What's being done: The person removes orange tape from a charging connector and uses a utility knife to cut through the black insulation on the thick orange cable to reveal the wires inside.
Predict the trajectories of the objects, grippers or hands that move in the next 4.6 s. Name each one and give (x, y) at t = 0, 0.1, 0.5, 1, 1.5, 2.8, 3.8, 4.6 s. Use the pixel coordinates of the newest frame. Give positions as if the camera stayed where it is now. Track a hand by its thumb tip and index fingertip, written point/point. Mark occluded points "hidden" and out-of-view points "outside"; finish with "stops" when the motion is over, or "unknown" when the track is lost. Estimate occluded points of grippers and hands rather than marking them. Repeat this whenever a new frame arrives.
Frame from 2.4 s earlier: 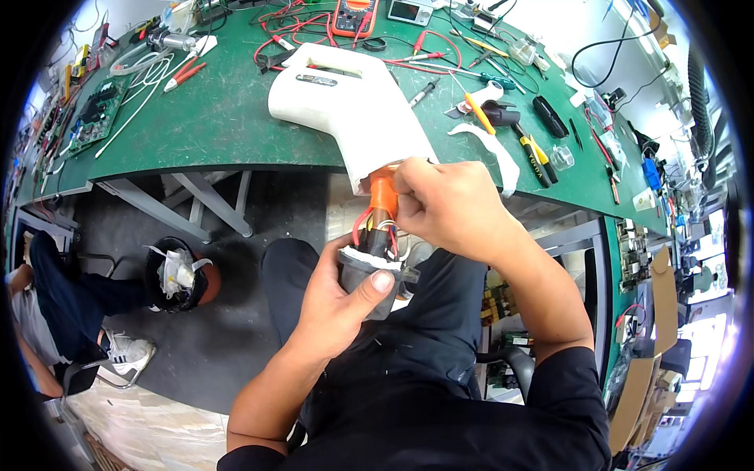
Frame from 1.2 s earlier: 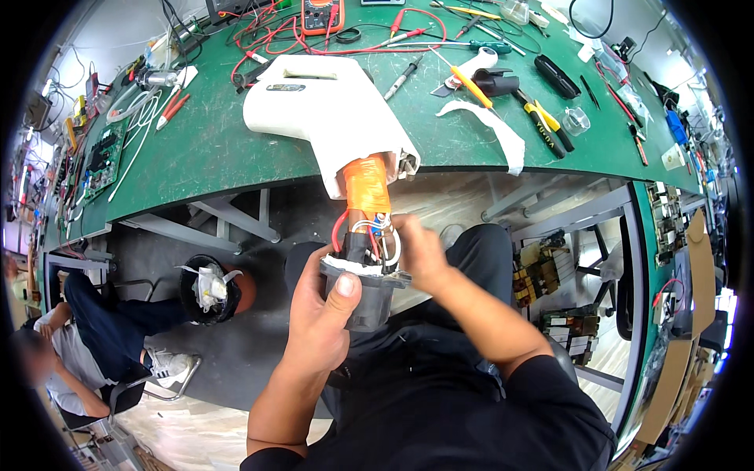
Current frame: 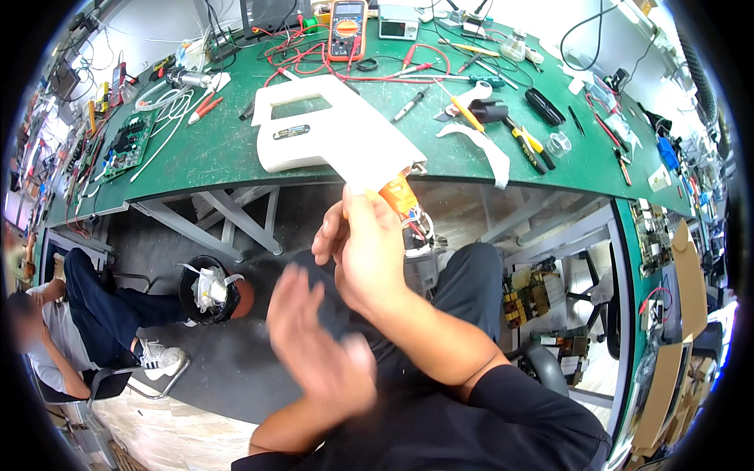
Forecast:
white plastic connector housing: (333, 135) (331, 138) (328, 131) (338, 126) (351, 127) (335, 99) stops
orange-wrapped cable bundle with grey plug: (398, 198) (395, 206) (385, 200) (371, 191) (401, 171) (368, 136) stops
strip of orange tape: (370, 197) (362, 207) (358, 182) (452, 187) (256, 317) (488, 185) (431, 271) (449, 299)
strip of white tape: (487, 144) (487, 144) (487, 144) (487, 144) (487, 144) (476, 135) (397, 258) (422, 298)
left hand: (362, 331)/(294, 291) (321, 255)/(343, 238) (369, 244)/(404, 232) (321, 248)/(374, 245) (391, 221)/(435, 224) (360, 246)/(378, 248) (399, 275)/(392, 279) (421, 284)/(412, 286)
right hand: (354, 182)/(337, 215) (346, 186)/(331, 223) (356, 147)/(356, 185) (507, 186)/(516, 219) (283, 376)/(283, 366) (491, 159)/(500, 149) (450, 275)/(453, 275) (426, 303)/(426, 294)

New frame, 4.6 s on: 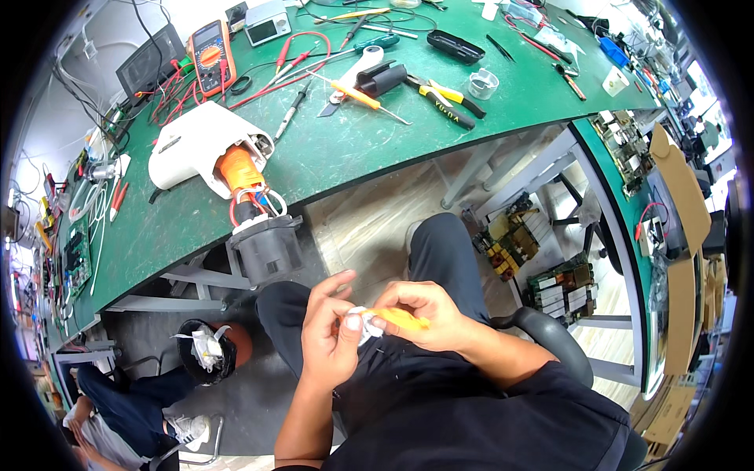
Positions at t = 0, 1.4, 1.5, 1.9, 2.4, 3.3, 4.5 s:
white plastic connector housing: (207, 141) (207, 141) (207, 141) (207, 141) (207, 141) (207, 141) (177, 183)
orange-wrapped cable bundle with grey plug: (242, 177) (242, 177) (242, 177) (242, 177) (242, 177) (242, 177) (206, 263)
strip of orange tape: (398, 317) (160, 357) (160, 363) (188, 355) (199, 356) (204, 352) (204, 352)
strip of white tape: (366, 326) (172, 361) (174, 360) (192, 353) (207, 352) (181, 324) hidden
left hand: (360, 312)/(356, 312) (170, 358)/(170, 354) (172, 358)/(171, 355) (183, 354)/(184, 352) (194, 357)/(192, 360) (219, 278)/(219, 260) (228, 351)/(215, 282)
right hand: (375, 327)/(373, 317) (382, 292)/(377, 292) (381, 293)/(376, 292) (369, 298)/(367, 296) (359, 308)/(355, 302) (338, 242)/(330, 227) (256, 358)/(260, 280)

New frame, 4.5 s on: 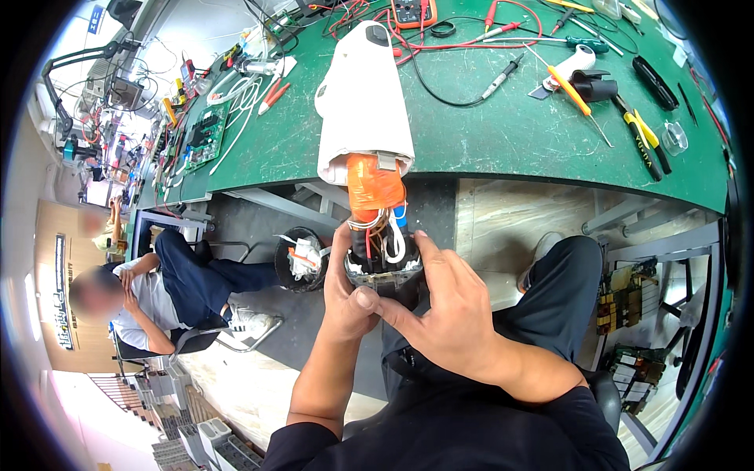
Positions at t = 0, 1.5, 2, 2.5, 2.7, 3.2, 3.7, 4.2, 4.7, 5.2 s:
white plastic connector housing: (363, 100) (401, 91) (446, 117) (443, 120) (445, 164) (475, 236) (500, 235) (466, 231) (503, 234) (399, 230)
orange-wrapped cable bundle with grey plug: (376, 194) (463, 163) (511, 237) (501, 301) (488, 205) (503, 262) (512, 273) (490, 260) (508, 269) (468, 373)
left hand: (366, 296)/(367, 213) (391, 155)/(407, 167) (434, 122)/(418, 108) (478, 170)/(440, 110) (537, 291)/(434, 173) (464, 309)/(475, 225) (516, 318)/(467, 244) (504, 309)/(462, 237) (508, 329)/(480, 257) (478, 298)/(412, 239)
right hand: (379, 306)/(423, 233) (467, 193)/(447, 189) (527, 258)/(485, 234) (506, 301)/(481, 245) (486, 292)/(497, 226) (472, 292)/(487, 230) (473, 296)/(484, 240) (457, 314)/(466, 271) (466, 330)/(460, 291) (460, 354)/(455, 341)

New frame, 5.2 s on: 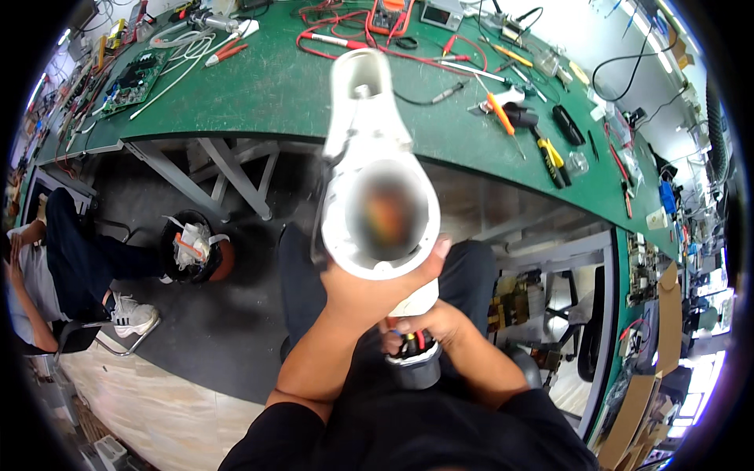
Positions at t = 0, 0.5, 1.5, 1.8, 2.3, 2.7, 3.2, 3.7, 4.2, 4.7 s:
white plastic connector housing: (377, 177) (350, 149) (314, 107) (308, 92) (343, 84) (360, 80) (365, 67) stops
orange-wrapped cable bundle with grey plug: (410, 339) (400, 295) (449, 235) (456, 228) (466, 221) (422, 212) (417, 194) (393, 189) (379, 185) (379, 176)
left hand: (445, 242)/(391, 185) (404, 172)/(320, 108) (237, 63)/(256, 55) (247, 45)/(252, 44) (323, 16)/(328, 24) (336, 35)/(343, 55) (285, 53)/(291, 67) (331, 192)/(348, 175) (392, 190)/(393, 177) (397, 185)/(398, 176)
right hand: (395, 324)/(385, 314) (384, 311)/(381, 302) (449, 283)/(464, 258) (461, 270)/(486, 250) (496, 254)/(500, 223) (440, 254)/(447, 239) (431, 237)/(433, 225) (395, 236)/(397, 228) (413, 240)/(428, 196) (399, 277)/(415, 211)

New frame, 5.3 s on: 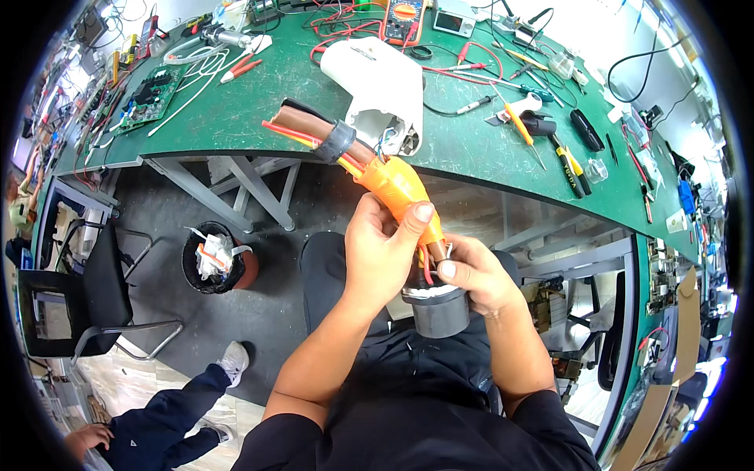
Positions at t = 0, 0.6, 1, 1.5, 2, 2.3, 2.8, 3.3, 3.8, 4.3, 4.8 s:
orange-wrapped cable bundle with grey plug: (401, 191) (405, 212) (414, 209) (403, 202) (401, 215) (406, 225) (398, 187) (388, 185) (428, 170) (465, 107) (461, 117)
left hand: (425, 205)/(411, 193) (381, 145)/(365, 106) (388, 137)/(376, 124) (359, 123)/(354, 119) (366, 142)/(381, 97) (404, 169)/(394, 157) (401, 127)/(383, 121) (356, 111)/(347, 113) (374, 138)/(364, 136) (396, 99)/(364, 120) (391, 145)/(377, 128)
right hand: (443, 263)/(417, 246) (476, 261)/(426, 267) (468, 269)/(430, 262) (448, 264)/(414, 248) (454, 257)/(406, 269) (450, 270)/(395, 265) (392, 227)/(387, 214) (383, 220)/(391, 208) (432, 208)/(453, 189) (483, 141)/(498, 132) (553, 99)/(559, 96)

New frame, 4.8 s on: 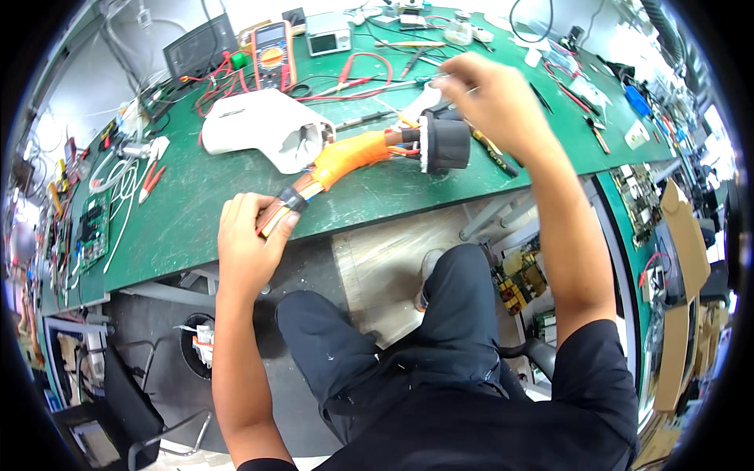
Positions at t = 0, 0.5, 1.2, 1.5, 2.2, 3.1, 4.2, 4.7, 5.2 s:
orange-wrapped cable bundle with grey plug: (351, 154) (346, 155) (347, 164) (351, 155) (346, 157) (379, 138) (376, 133) (390, 128) (384, 136)
silver utility knife: (419, 106) (419, 106) (421, 112) (425, 111) (539, 124) (392, 246) (416, 240) (402, 249) (386, 249)
left hand: (292, 217)/(273, 206) (289, 217)/(269, 207) (291, 234)/(266, 218) (285, 231)/(267, 213) (308, 218)/(278, 214) (334, 241)/(310, 214) (356, 242)/(340, 216) (356, 235)/(340, 204) (343, 247)/(331, 212)
right hand: (440, 90)/(450, 79) (479, 131)/(479, 114) (435, 106)/(418, 99) (439, 114)/(428, 100) (543, 83)/(517, 75) (391, 242)/(381, 235) (407, 228)/(397, 217) (398, 239)/(395, 220) (386, 245)/(396, 236)

